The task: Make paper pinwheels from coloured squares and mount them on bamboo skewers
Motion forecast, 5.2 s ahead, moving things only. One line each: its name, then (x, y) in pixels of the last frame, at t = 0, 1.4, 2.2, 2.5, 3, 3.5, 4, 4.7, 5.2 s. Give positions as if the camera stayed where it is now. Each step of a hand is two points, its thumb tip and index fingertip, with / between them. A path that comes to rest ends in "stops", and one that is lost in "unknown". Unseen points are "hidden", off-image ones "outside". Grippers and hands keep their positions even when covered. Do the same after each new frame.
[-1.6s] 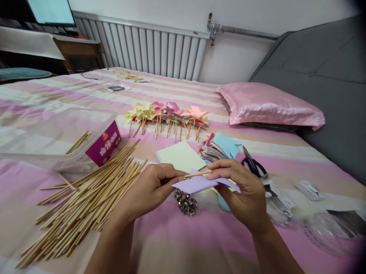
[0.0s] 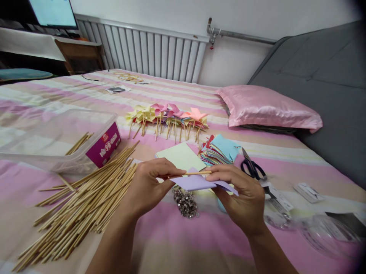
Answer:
purple paper pinwheel on a bamboo skewer: (198, 182) (197, 182) (201, 175) (208, 169) (209, 162) (205, 156) (200, 146) (210, 144) (205, 140)
left hand: (176, 177)/(188, 173) (177, 177)/(188, 175) (180, 176)/(189, 175) (188, 177)/(194, 176) (192, 179)/(194, 188) (197, 178)/(199, 186) (195, 173)/(196, 183) (199, 177)/(199, 181) (197, 175)/(196, 177)
right hand: (210, 181)/(208, 181) (209, 181)/(206, 181) (206, 175)/(209, 171) (209, 171)/(211, 168) (217, 166)/(224, 153) (234, 161)/(228, 147) (220, 163)/(223, 147) (226, 161)/(222, 155) (216, 166)/(211, 164)

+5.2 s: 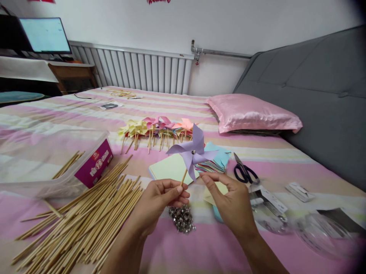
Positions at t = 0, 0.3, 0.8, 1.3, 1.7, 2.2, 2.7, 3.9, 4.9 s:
purple paper pinwheel on a bamboo skewer: (193, 152) (201, 160) (202, 160) (213, 169) (214, 169) (215, 169) (190, 153) (195, 153) (186, 150)
left hand: (188, 187)/(188, 189) (190, 189)/(188, 193) (190, 189)/(189, 192) (195, 198)/(196, 204) (195, 199)/(196, 204) (196, 199)/(196, 205) (185, 182)/(185, 186) (193, 184)/(190, 188) (187, 181)/(185, 182)
right hand: (205, 177)/(201, 175) (231, 166)/(232, 153) (215, 170)/(208, 170) (214, 171)/(212, 163) (215, 171)/(213, 163) (213, 172)/(210, 167) (221, 163)/(218, 157) (212, 170)/(202, 161) (212, 174)/(206, 166)

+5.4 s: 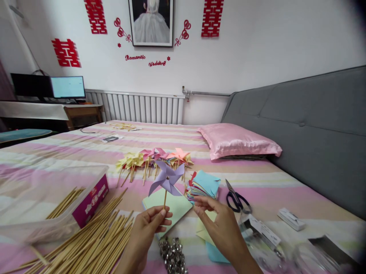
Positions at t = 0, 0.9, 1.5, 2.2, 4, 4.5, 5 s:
purple paper pinwheel on a bamboo skewer: (168, 177) (162, 175) (162, 175) (164, 175) (171, 156) stops
left hand: (169, 208)/(170, 209) (164, 207)/(166, 206) (163, 207)/(166, 208) (168, 211)/(170, 209) (154, 211)/(160, 208) stops
right hand: (197, 206)/(193, 198) (197, 207)/(193, 200) (195, 209)/(192, 205) (182, 224)/(178, 218) (170, 163)/(174, 162) unknown

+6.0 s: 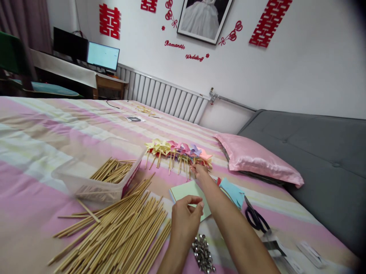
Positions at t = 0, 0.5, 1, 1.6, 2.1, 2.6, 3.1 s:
left hand: (201, 202)/(203, 201) (201, 200)/(201, 199) (204, 199)/(202, 196) outside/(219, 271) outside outside outside
right hand: (194, 158)/(195, 158) (197, 173)/(200, 172) outside outside outside outside outside

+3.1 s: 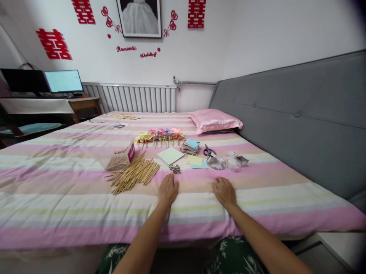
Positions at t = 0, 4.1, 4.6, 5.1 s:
right hand: (215, 182)/(216, 180) (214, 187)/(214, 184) (217, 187)/(216, 183) (210, 175)/(210, 174)

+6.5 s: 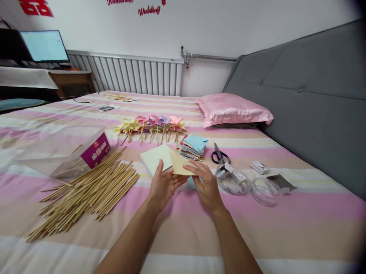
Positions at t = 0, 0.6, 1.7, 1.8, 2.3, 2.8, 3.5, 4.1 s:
yellow paper square with diagonal cuts: (183, 164) (180, 175) (186, 186) (186, 188) (186, 189) (187, 185) (192, 170) (185, 173)
left hand: (163, 159)/(183, 167) (179, 169)/(180, 165) (180, 169)/(182, 173) (180, 170)/(182, 175) (178, 168)/(178, 172) (174, 165)/(177, 170) (176, 166)/(178, 176) (183, 171)/(185, 168)
right hand: (196, 174)/(184, 165) (202, 166)/(198, 161) (190, 174)/(192, 171) (190, 175)/(192, 173) (189, 177)/(192, 173) (191, 174)/(195, 170) (206, 165)/(205, 164) (200, 166)/(199, 166)

